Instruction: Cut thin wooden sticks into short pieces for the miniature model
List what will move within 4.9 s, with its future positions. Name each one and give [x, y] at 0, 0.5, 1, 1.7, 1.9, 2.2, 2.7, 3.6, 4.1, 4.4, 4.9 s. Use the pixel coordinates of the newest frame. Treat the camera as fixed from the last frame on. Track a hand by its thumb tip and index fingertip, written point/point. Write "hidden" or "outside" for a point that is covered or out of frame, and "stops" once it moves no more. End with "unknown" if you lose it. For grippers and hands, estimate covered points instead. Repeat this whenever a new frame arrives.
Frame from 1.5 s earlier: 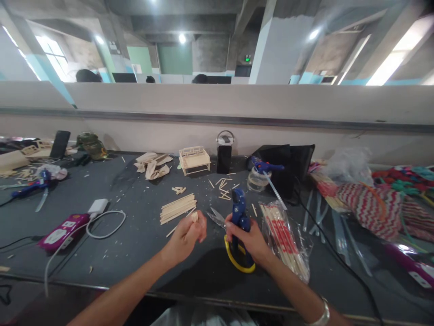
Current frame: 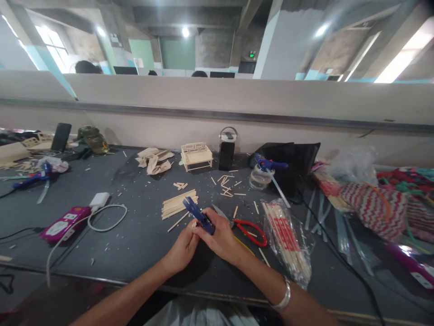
blue pipe cutter: [201, 218] [213, 206] [197, 238] [202, 240] stops
small bundle of cut wooden sticks: [194, 226] [152, 194] [147, 196] [139, 199] stops
pair of wooden chopsticks: hidden hidden hidden hidden hidden hidden [237, 192] [225, 185] [238, 185] [243, 191] [250, 189]
clear and red chopstick wrapper: hidden hidden hidden hidden hidden hidden [237, 195] [226, 196] [230, 194] [236, 196] [237, 196]
plastic bag of wrapped chopsticks: [287, 238] [287, 238] [287, 238] [284, 238] [285, 245] [285, 244] [293, 223] stops
left hand: [201, 231]/[208, 222] [157, 200]/[154, 204] unknown
right hand: [196, 228]/[198, 225] [205, 220]/[209, 211] [192, 271]/[199, 225] [263, 199]/[263, 202] [258, 192]/[256, 194] [254, 180]/[253, 179] [249, 176]/[252, 167] [226, 195]/[224, 192] [232, 193]/[231, 195] [256, 182]/[247, 183] [270, 177]/[260, 180]

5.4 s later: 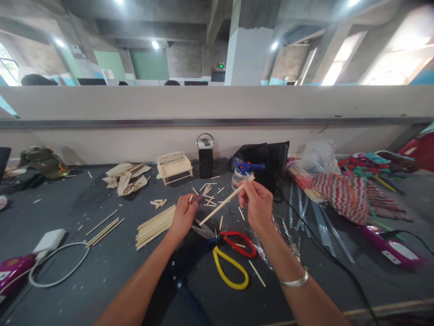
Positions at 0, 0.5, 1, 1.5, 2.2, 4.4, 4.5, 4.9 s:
blue pipe cutter: [180, 272] [180, 272] [180, 272] [180, 272] [180, 272] [180, 272] [181, 273] [239, 236]
small bundle of cut wooden sticks: [104, 232] [104, 232] [104, 232] [104, 232] [104, 232] hidden [113, 216] hidden
pair of wooden chopsticks: [226, 201] [217, 216] [213, 214] [210, 192] [182, 194] hidden hidden hidden
clear and red chopstick wrapper: [195, 200] [182, 205] stops
left hand: [197, 203]/[197, 197] [215, 219]/[222, 227] [215, 221]/[216, 229] [191, 195]/[199, 192] [188, 194]/[191, 195] unknown
right hand: [247, 180]/[240, 186] [228, 187]/[224, 195] [231, 188]/[227, 188] [237, 187]/[235, 186] [196, 223]/[196, 219] [208, 243]/[205, 244] [215, 243]/[208, 242] [269, 229]/[263, 227]

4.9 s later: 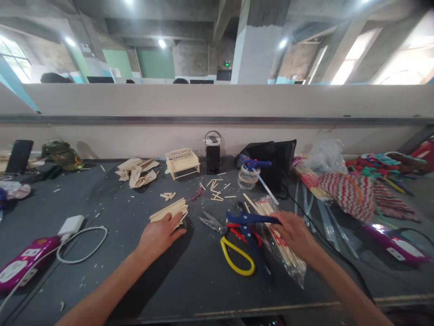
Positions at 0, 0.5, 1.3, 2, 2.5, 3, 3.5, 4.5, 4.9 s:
blue pipe cutter: [247, 226] [264, 224] [270, 219] stops
scissors with red and yellow handles: [229, 237] [229, 237] [245, 231] [251, 225] stops
pile of long wooden sticks: [169, 212] [169, 206] [161, 206] [147, 214] stops
small bundle of cut wooden sticks: hidden hidden hidden [169, 204] [198, 215] [192, 217] [200, 220] [202, 228] [202, 228]
left hand: [183, 229]/[182, 215] [172, 214]/[167, 197] [159, 211]/[156, 212] [179, 204]/[178, 204] [203, 210]/[206, 212] [196, 207]/[200, 210] [203, 210]/[212, 211] [198, 221]/[199, 214] [198, 221]/[201, 216]
right hand: [275, 222]/[269, 220] [291, 225]/[287, 218] [252, 242]/[246, 231] [256, 232]/[251, 223] unknown

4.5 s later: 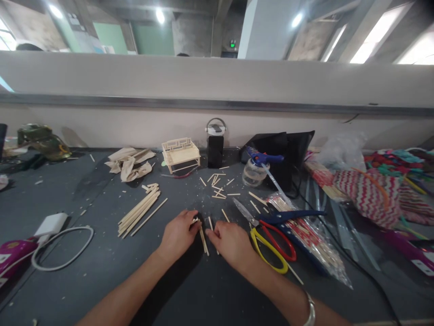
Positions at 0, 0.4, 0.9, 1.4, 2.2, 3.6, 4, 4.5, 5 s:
small bundle of cut wooden sticks: [201, 234] [201, 233] [200, 229] [199, 235] [186, 234] [184, 234] [181, 236] stops
short wooden stick: [206, 244] [207, 245] [208, 241] [208, 226] [208, 225] [216, 236] [216, 241] [212, 241] [212, 241]
short wooden stick: [212, 229] [207, 228] [209, 226] [210, 224] [215, 219] [226, 220] stops
left hand: [197, 222]/[199, 213] [196, 222]/[200, 216] [198, 222]/[198, 214] [197, 225]/[196, 216] [187, 225]/[188, 222] [185, 227]/[186, 224] [183, 227]/[183, 225] [183, 226]/[186, 220] [184, 224]/[184, 221]
right hand: [210, 229]/[216, 236] [206, 236]/[212, 237] [210, 232]/[215, 235] [214, 231]/[219, 233] [213, 230]/[216, 234] [217, 231]/[219, 235] [217, 235]/[218, 238] [213, 237]/[216, 241] [212, 237]/[216, 240]

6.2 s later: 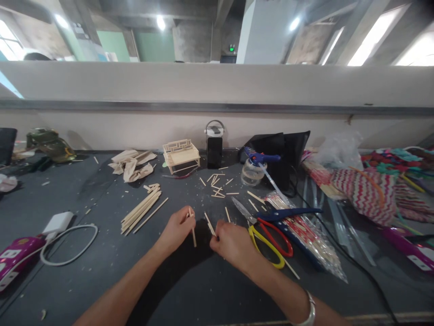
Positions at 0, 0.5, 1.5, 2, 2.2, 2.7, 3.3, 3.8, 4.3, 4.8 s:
miniature wooden bench model: [181, 157] [181, 154] [171, 140] [160, 140] [162, 140] [170, 141] [168, 147] [170, 153] [173, 151] [177, 152]
left hand: [194, 219]/[192, 224] [185, 167]/[182, 168] [156, 153]/[161, 160] [150, 153]/[157, 168] [150, 153]/[158, 167] [156, 154]/[160, 168] [161, 150]/[161, 163] [169, 150]/[165, 162] [173, 150]/[168, 161] [180, 155]/[174, 164]

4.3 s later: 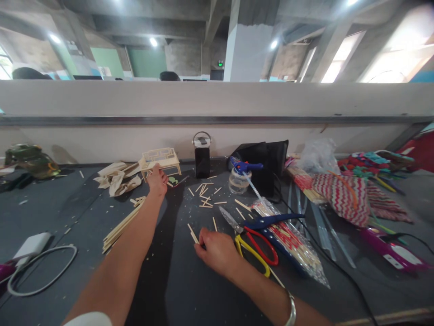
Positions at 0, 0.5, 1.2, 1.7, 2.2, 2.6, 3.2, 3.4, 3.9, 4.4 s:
small bundle of cut wooden sticks: hidden hidden [167, 228] [162, 243] [164, 244] [170, 232] [166, 247] [166, 246] [161, 246] [161, 246]
short wooden stick: [193, 236] [193, 236] [195, 237] [194, 240] [196, 243] [200, 245] stops
short wooden stick: [193, 231] [192, 231] [193, 232] [194, 233] [199, 237] [199, 231] [206, 232] [206, 232] [204, 233] [203, 234]
left hand: [160, 162]/[156, 173] [168, 167]/[162, 176] [177, 215]/[178, 212] [176, 226]/[173, 216] [168, 233]/[170, 210] [170, 234]/[175, 212] [172, 234]/[172, 218] [169, 232]/[171, 220] [166, 231]/[167, 217] [145, 224]/[146, 224]
right hand: [199, 244]/[203, 243] [202, 244]/[204, 244] [202, 242]/[204, 242] [203, 242]/[205, 245] [204, 249]/[209, 250] [203, 241]/[205, 247] [206, 239]/[210, 245] [207, 240]/[210, 245] [202, 240]/[209, 244] [207, 241]/[210, 245]

